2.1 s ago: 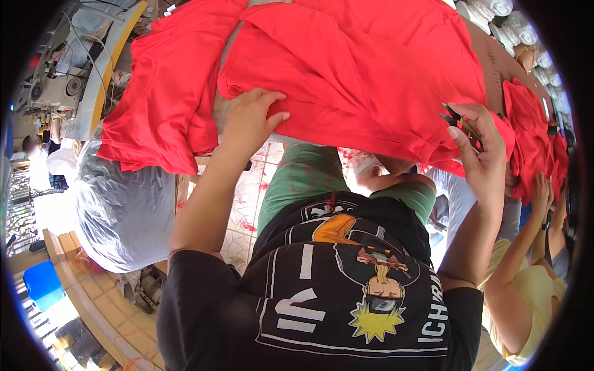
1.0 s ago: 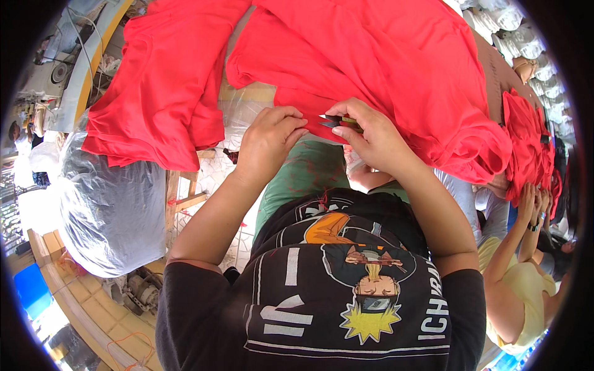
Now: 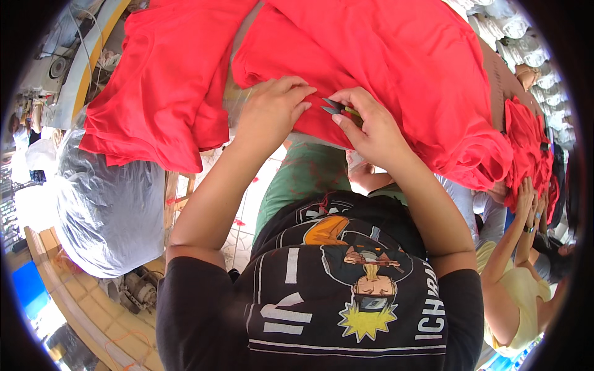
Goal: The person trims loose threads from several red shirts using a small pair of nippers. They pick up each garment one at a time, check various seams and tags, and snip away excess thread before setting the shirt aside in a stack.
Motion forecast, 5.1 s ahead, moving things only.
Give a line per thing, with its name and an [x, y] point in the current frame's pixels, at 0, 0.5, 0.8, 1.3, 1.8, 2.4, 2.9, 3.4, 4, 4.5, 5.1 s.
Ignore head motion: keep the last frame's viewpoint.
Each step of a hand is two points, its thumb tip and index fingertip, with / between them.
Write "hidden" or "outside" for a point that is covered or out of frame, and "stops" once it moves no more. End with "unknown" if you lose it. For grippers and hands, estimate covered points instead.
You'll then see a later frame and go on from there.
small thread nippers: [341, 109] [333, 110] [355, 99] [545, 143] [453, 152] [458, 147] [519, 153] [512, 143] [473, 153] [478, 153] [492, 157]
red sleeveless shirt: [360, 79] [361, 80] [366, 84] [366, 84] [369, 95] [365, 96] [377, 101] [365, 94] [366, 94] [369, 92] [369, 90]
left hand: [306, 104]/[307, 94] [306, 106]/[303, 100] [274, 179]/[274, 176] [391, 171]/[394, 145] [411, 161]/[427, 140] [415, 180]/[416, 161] [450, 83]/[470, 68] [447, 134]/[453, 122] [451, 141]/[447, 131] [464, 139]/[467, 121] [459, 130]/[457, 125]
right hand: [336, 118]/[336, 101] [332, 117]/[330, 106] [357, 107]/[353, 94] [543, 149]/[542, 130] [443, 156]/[448, 138] [449, 150]/[452, 138] [505, 143]/[509, 129] [499, 123]/[505, 114] [462, 145]/[467, 136] [463, 147]/[470, 137] [480, 157]/[493, 142]

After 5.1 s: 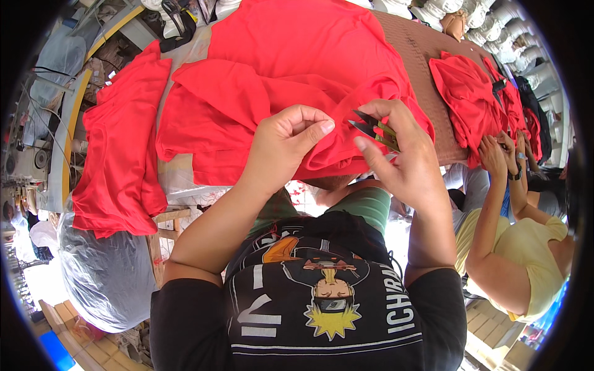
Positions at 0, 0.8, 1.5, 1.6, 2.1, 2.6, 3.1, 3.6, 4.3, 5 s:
small thread nippers: [376, 131] [423, 117] [464, 116] [463, 114] [445, 118] [381, 101] [424, 97] [410, 105] [418, 94] [424, 85]
red sleeveless shirt: [292, 116] [293, 115] [306, 122] [305, 121] [307, 121] [281, 117] [296, 119] [296, 111] outside [256, 81]
left hand: [328, 124]/[329, 120] [332, 150]/[317, 143] [319, 89]/[307, 77] [327, 88]/[315, 77] [310, 105]/[313, 69] [339, 111]/[325, 65] [317, 98]/[325, 96] [275, 33]/[270, 15] unknown
right hand: [361, 139]/[367, 116] [404, 116]/[415, 97] [448, 107]/[458, 92] [445, 106]/[455, 91] [426, 114]/[436, 99] [359, 103]/[360, 86] [399, 84]/[395, 88] [398, 106]/[404, 95] unknown

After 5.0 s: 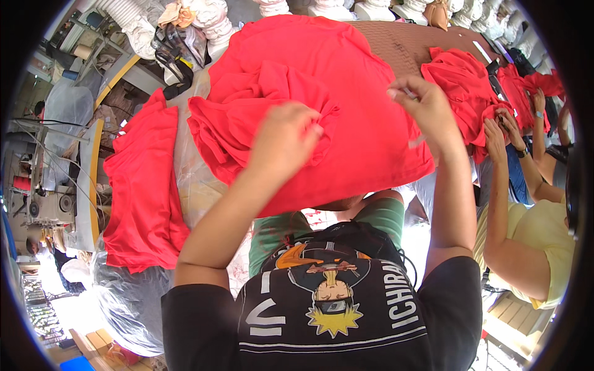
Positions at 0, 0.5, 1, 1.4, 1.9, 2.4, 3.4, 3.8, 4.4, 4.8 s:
small thread nippers: [409, 95] [354, 116] [360, 137] [343, 146] [362, 132] [353, 146] [420, 93] [373, 113] [469, 81] [420, 129]
red sleeveless shirt: [255, 121] [258, 121] [267, 134] [258, 134] [264, 127] [258, 134] [297, 120] [285, 122] [282, 60] [307, 129]
left hand: [310, 122]/[307, 105] [316, 105]/[315, 98] [264, 153]/[266, 151] [277, 137]/[285, 124] [329, 143]/[324, 113] [311, 140]/[304, 112] [235, 118]/[240, 101] [225, 116]/[209, 107] [166, 89]/[162, 75] [259, 171]/[258, 163]
right hand: [390, 93]/[391, 91] [331, 120]/[327, 109] [339, 133]/[352, 130] [319, 142]/[320, 130] [334, 128]/[338, 125] [330, 153]/[339, 135] [403, 88]/[405, 79] [352, 114]/[366, 114] [439, 70]/[438, 65] [403, 132]/[403, 130]

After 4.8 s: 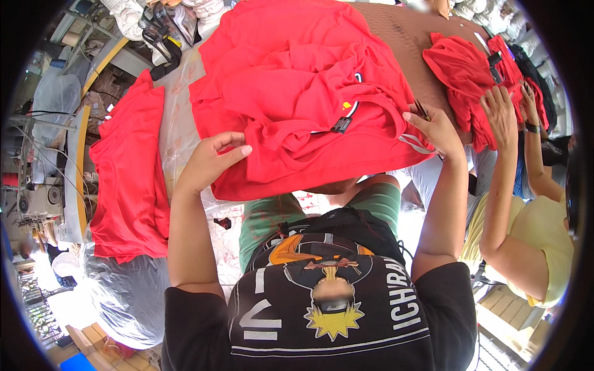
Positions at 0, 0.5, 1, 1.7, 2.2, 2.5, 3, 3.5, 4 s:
small thread nippers: [421, 112] [438, 104] outside [409, 38] hidden [520, 48] [479, 71] [432, 117] [445, 126]
red sleeveless shirt: [302, 107] [302, 95] [255, 30] [272, 57] [233, 6] [278, 67] [288, 25] [298, 94] [299, 91]
left hand: [248, 150]/[248, 142] [178, 121]/[186, 101] [117, 38]/[155, 30] [168, 70]/[173, 69] unknown
right hand: [403, 115]/[403, 113] [423, 106]/[420, 103] outside/[437, 3] [388, 34]/[396, 45] unknown

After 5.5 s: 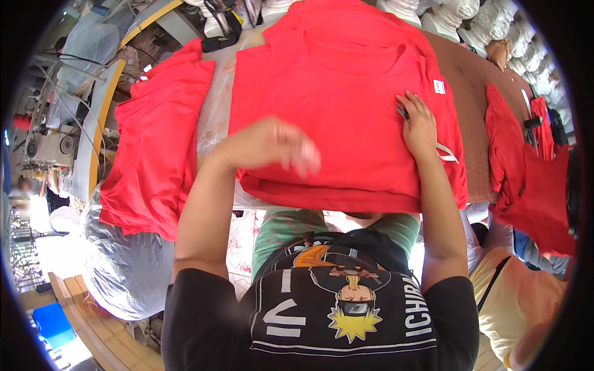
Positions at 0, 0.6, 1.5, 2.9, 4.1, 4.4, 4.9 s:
small thread nippers: [404, 112] [403, 114] [402, 111] [401, 108] [435, 180] [434, 179] hidden
red sleeveless shirt: [334, 116] [334, 116] [334, 116] [334, 116] [349, 101] [346, 95] [285, 95]
left hand: [305, 118]/[305, 117] [261, 62]/[262, 66] [304, 103]/[304, 109] [320, 124]/[320, 106] [216, 138]/[226, 119] [205, 108]/[214, 91] [32, 140]/[37, 111]
right hand: [410, 118]/[400, 95] [408, 117]/[400, 97] [409, 116]/[399, 95] [408, 113]/[399, 95] [427, 188]/[435, 169] [432, 182]/[435, 171] unknown

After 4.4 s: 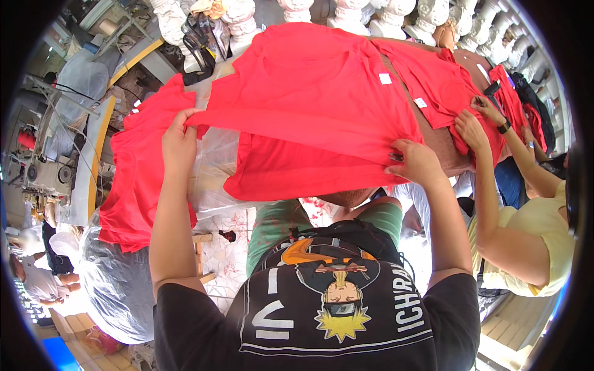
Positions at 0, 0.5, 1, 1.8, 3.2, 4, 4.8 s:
small thread nippers: [397, 156] hidden hidden [384, 109] [359, 152] [405, 124] [349, 136]
red sleeveless shirt: [306, 102] [250, 101] [80, 166] [150, 170] stops
red sleeveless shirt: [302, 169] [302, 169] [302, 169] [302, 169] [322, 129] [323, 115] [311, 111]
left hand: [193, 123]/[199, 109] [60, 124]/[66, 104] [31, 256]/[30, 247] [294, 205]/[300, 180] [332, 164]/[332, 158] [267, 165]/[271, 137] [288, 156]/[290, 145]

